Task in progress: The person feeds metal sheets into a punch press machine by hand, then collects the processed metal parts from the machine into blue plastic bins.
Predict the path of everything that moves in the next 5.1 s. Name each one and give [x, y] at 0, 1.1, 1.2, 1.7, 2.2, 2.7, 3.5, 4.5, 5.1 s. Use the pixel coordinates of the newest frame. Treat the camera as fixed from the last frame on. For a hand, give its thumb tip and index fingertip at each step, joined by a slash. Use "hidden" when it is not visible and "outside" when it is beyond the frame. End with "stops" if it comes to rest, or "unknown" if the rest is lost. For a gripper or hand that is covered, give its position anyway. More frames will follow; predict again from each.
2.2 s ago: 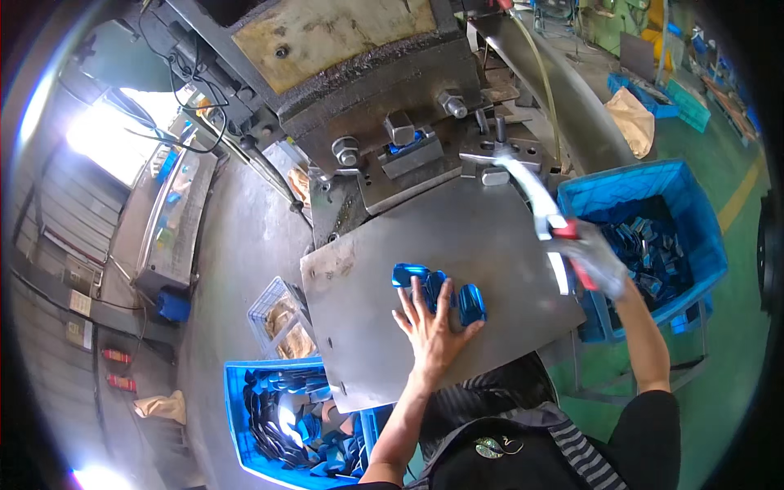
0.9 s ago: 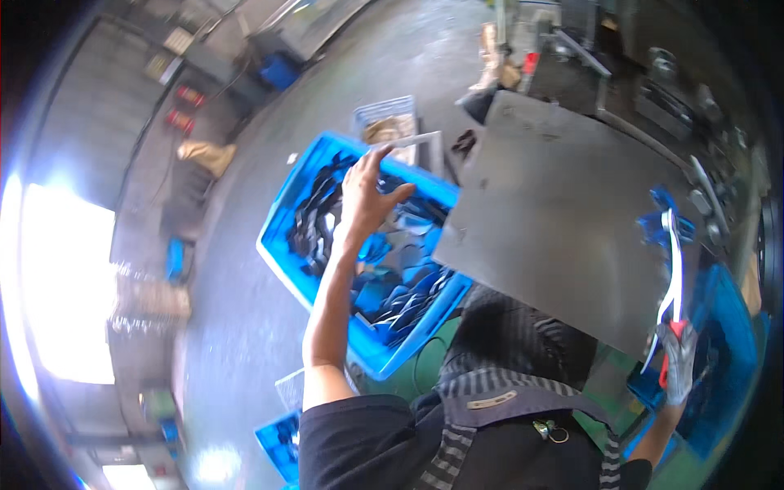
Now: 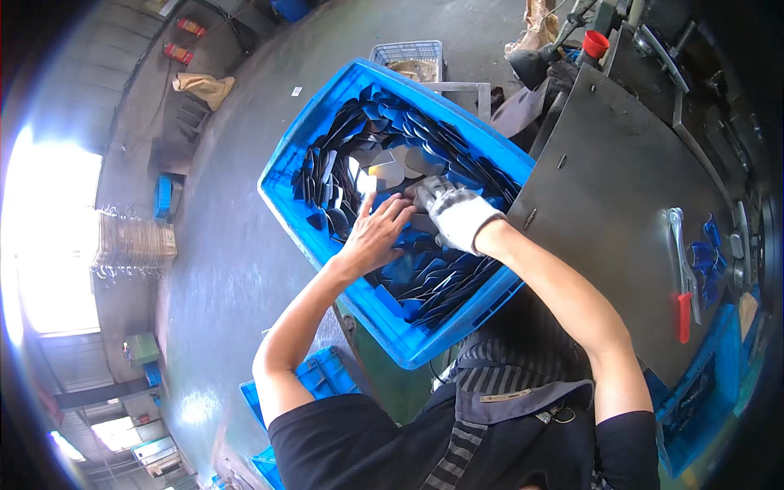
red-handled metal tongs: [684, 276] [684, 276] [684, 276] [684, 276] [684, 276] [684, 276] [684, 276] [672, 311] [682, 321]
stack of flat blue metal blanks: hidden [420, 231] [421, 227] [418, 238] [417, 245] [390, 182] [609, 148] [632, 185] [632, 187]
left hand: [399, 250]/[413, 208] [418, 251]/[410, 222] [422, 252]/[418, 222] [416, 258]/[416, 233] [419, 264]/[419, 245] [377, 219]/[392, 183] [578, 142]/[616, 140] [652, 217]/[662, 193] [661, 159]/[658, 153]
right hand: [436, 219]/[422, 194] [454, 236]/[439, 220] [451, 225]/[443, 216] [451, 252]/[445, 236] [454, 253]/[442, 246] [455, 219]/[439, 194] [635, 177]/[639, 171] [660, 344]/[688, 326] [653, 358]/[662, 348]

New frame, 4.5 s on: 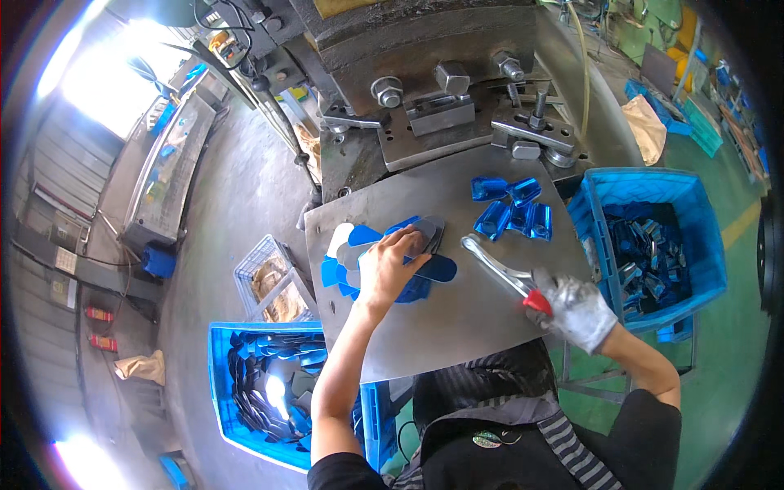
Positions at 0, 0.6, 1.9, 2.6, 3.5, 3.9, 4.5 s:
red-handled metal tongs: [517, 282] [537, 273] [484, 126] [488, 123] [531, 202] [526, 247] [533, 255]
blue metal blank: hidden [396, 222] [430, 98] [434, 99] [446, 94] stops
left hand: [425, 257]/[417, 232] [383, 222]/[381, 218] [430, 267]/[421, 239] unknown
right hand: [536, 310]/[545, 270] [539, 327]/[545, 307] [489, 145]/[499, 144] [492, 142]/[500, 143] [551, 234]/[542, 236] [546, 289]/[534, 284] [550, 297]/[545, 294]

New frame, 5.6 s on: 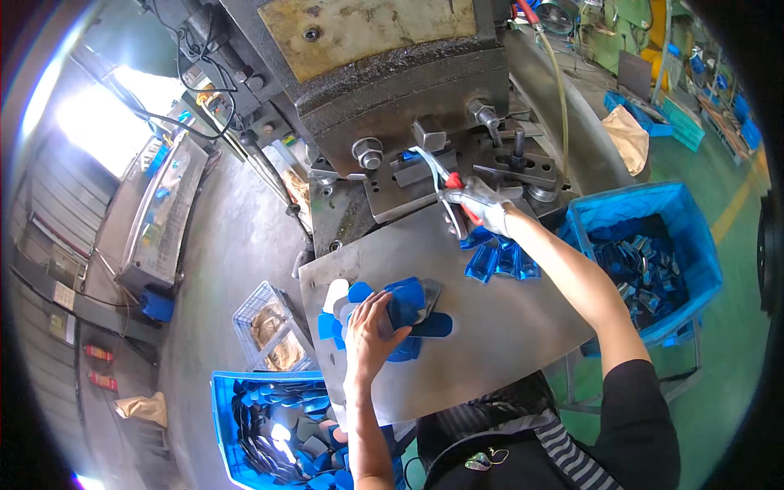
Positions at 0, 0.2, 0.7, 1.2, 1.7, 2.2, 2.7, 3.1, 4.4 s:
red-handled metal tongs: [442, 175] [470, 204] [532, 265] [494, 321] [453, 359] [481, 182] [461, 166] [462, 159] [509, 288]
blue metal blank: [414, 153] [417, 174] [467, 237] hidden hidden hidden hidden hidden hidden
blue metal blank: hidden [359, 326] [360, 330] [374, 313] [383, 322] [428, 157] [411, 157] [411, 154] hidden
left hand: [405, 330]/[386, 296] [370, 329]/[347, 303] [371, 350]/[362, 321] [346, 313]/[359, 312] [344, 321]/[346, 293] [421, 325]/[404, 303] [415, 327]/[402, 304] unknown
right hand: [440, 199]/[445, 204] [477, 226]/[477, 227] [544, 296]/[544, 289] [513, 358]/[520, 345] [468, 391]/[475, 377] [494, 207]/[500, 206] [470, 184]/[476, 183] [470, 175]/[476, 174] [529, 323]/[525, 321]

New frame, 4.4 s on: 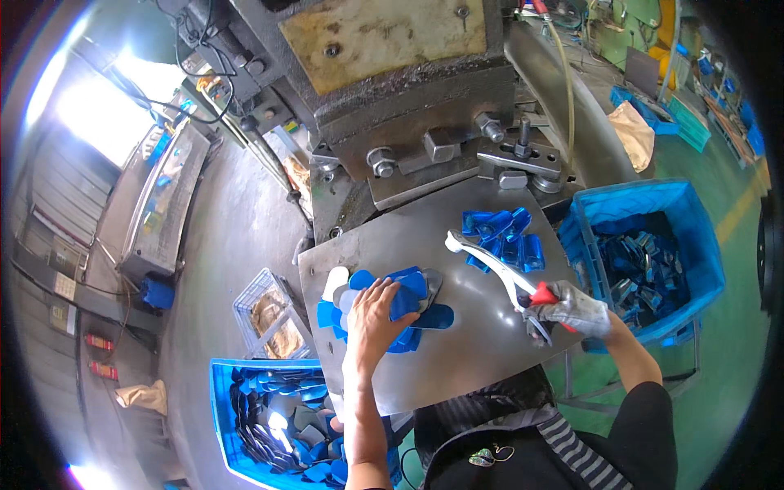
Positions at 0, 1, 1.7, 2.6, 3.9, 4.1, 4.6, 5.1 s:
red-handled metal tongs: [516, 281] [502, 205] [511, 264] [474, 148] [496, 288] [495, 280] [467, 168] [530, 221]
blue metal blank: [402, 301] [405, 305] [444, 223] [417, 139] hidden hidden [412, 142] [474, 177]
blue metal blank: hidden hidden hidden hidden [377, 298] [388, 301] [406, 297] [413, 291]
left hand: [413, 314]/[394, 282] [396, 303]/[377, 276] [405, 282]/[383, 261] [398, 323]/[377, 295] [366, 297]/[362, 290] [380, 304]/[364, 291] [385, 303]/[391, 294] [390, 296]/[398, 285]
right hand: [535, 317]/[531, 314] [505, 235]/[509, 236] [526, 295]/[531, 273] [486, 166]/[490, 166] [511, 327]/[512, 314] [519, 322]/[516, 306] [466, 193]/[473, 196] [560, 271]/[537, 253]

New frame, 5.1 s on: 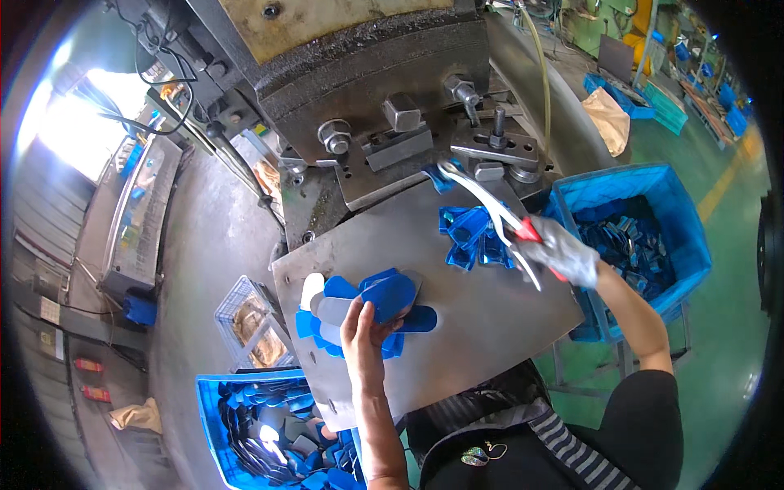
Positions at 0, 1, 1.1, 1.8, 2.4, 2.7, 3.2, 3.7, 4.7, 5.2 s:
red-handled metal tongs: [503, 216] [442, 159] [438, 156] [444, 148] [444, 145] [442, 148] [447, 139] [534, 238] [475, 218] [440, 180]
blue metal blank: [388, 296] [382, 142] [377, 142] [381, 140] [380, 138] [379, 140] [386, 137] [378, 142] stops
left hand: [365, 304]/[372, 292] [408, 320]/[386, 292] [407, 319]/[385, 293] [403, 307]/[386, 288] [394, 305]/[379, 290] [395, 305]/[380, 290] [399, 302]/[384, 282] [388, 295]/[375, 268] [380, 298]/[374, 299] [370, 304]/[372, 290]
right hand: [539, 264]/[513, 247] [456, 179]/[465, 176] [453, 176]/[461, 174] [455, 166]/[463, 164] [458, 166]/[466, 162] [455, 168]/[463, 166] [461, 155]/[470, 160] [544, 276]/[544, 271] [493, 261]/[494, 253] [451, 212]/[455, 216]

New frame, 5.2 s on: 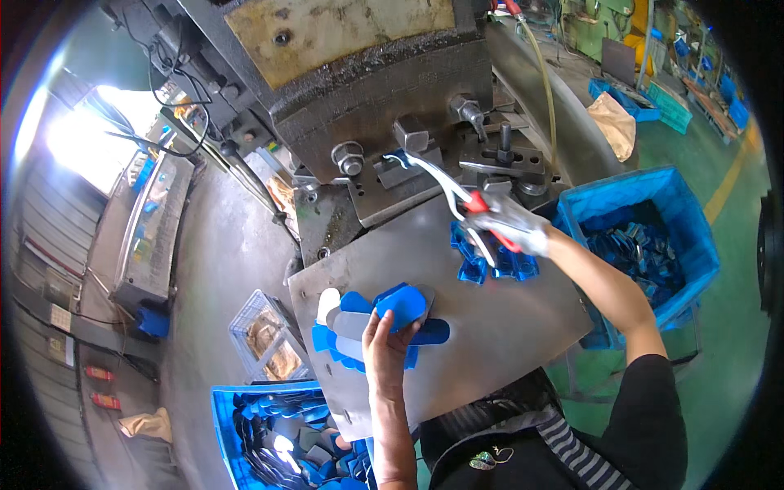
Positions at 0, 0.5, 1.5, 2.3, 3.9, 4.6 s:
red-handled metal tongs: [457, 192] [529, 284] [453, 167] [459, 164] [527, 314] [478, 197]
blue metal blank: [402, 307] [434, 290] [400, 154] [402, 154] hidden [410, 153]
left hand: [389, 314]/[392, 300] [400, 295]/[424, 282] [430, 317]/[411, 297] [430, 315]/[410, 297] [349, 299]/[361, 301] [370, 303]/[378, 301]
right hand: [468, 224]/[472, 227] [549, 316]/[553, 292] [465, 187]/[471, 183] [473, 186]/[484, 184] [542, 347]/[543, 338] [485, 231]/[487, 232]

